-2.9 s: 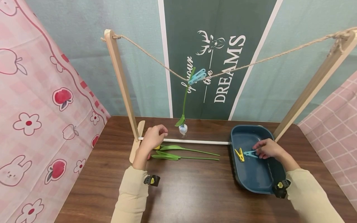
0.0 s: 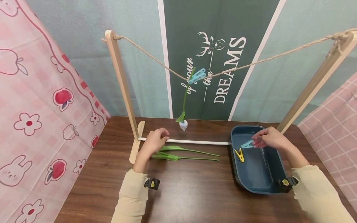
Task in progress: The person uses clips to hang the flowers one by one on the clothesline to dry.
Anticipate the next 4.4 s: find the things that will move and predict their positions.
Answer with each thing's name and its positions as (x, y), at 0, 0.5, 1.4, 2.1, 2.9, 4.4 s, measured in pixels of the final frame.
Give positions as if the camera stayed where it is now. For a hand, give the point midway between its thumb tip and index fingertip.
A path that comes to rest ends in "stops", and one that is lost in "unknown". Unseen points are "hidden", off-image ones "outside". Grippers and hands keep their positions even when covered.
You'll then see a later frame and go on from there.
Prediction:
light blue clothespin: (248, 144) (238, 141) (214, 144) (205, 146) (203, 145) (201, 145)
left hand: (172, 137) (177, 140) (194, 145) (203, 149) (201, 149) (199, 148)
right hand: (259, 140) (249, 136) (223, 139) (214, 142) (214, 142) (213, 146)

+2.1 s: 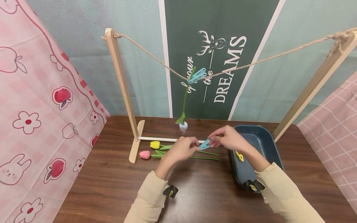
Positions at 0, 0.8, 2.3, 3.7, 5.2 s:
left hand: (203, 148) (201, 148) (199, 147) (196, 145) (192, 156)
right hand: (214, 141) (214, 141) (213, 145) (215, 143) (222, 145)

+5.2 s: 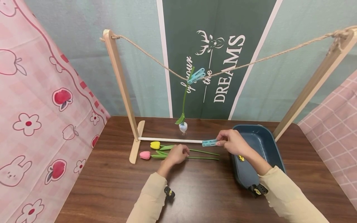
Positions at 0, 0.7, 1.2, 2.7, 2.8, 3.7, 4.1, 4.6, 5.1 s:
light blue clothespin: (210, 143) (210, 144) (210, 144) (217, 139) (218, 139) (223, 136) (222, 135) (223, 137) (223, 139)
pink tulip with green stem: (179, 157) (179, 157) (179, 156) (176, 150) (176, 150) (176, 142) (176, 136) (176, 135) (179, 131)
left hand: (192, 156) (191, 157) (188, 157) (185, 152) (185, 151) (179, 143) (179, 139) (180, 137) (182, 133)
right hand: (222, 145) (222, 145) (222, 145) (229, 141) (230, 140) (236, 137) stops

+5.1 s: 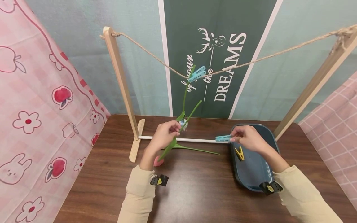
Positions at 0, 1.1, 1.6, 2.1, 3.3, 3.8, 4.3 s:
pink tulip with green stem: (179, 131) (188, 125) (191, 122) (192, 118) (197, 109) stops
left hand: (183, 132) (194, 123) (197, 119) (199, 115) (203, 105) stops

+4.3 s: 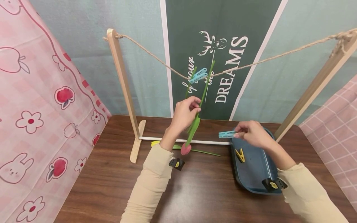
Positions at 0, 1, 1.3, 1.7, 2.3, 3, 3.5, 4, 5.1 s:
light blue clothespin: (226, 134) (224, 124) (224, 122) (222, 117) (222, 113) (221, 105) (221, 100) (221, 98) (219, 86)
right hand: (240, 136) (239, 125) (238, 122) (236, 117) (237, 111) (235, 103) (234, 99) (235, 96) (233, 83)

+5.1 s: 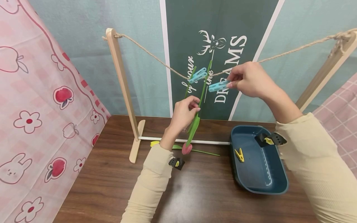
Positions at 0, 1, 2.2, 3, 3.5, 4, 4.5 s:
light blue clothespin: (219, 86) (220, 70) (217, 79) stops
right hand: (233, 83) (235, 66) (233, 74) (231, 76) stops

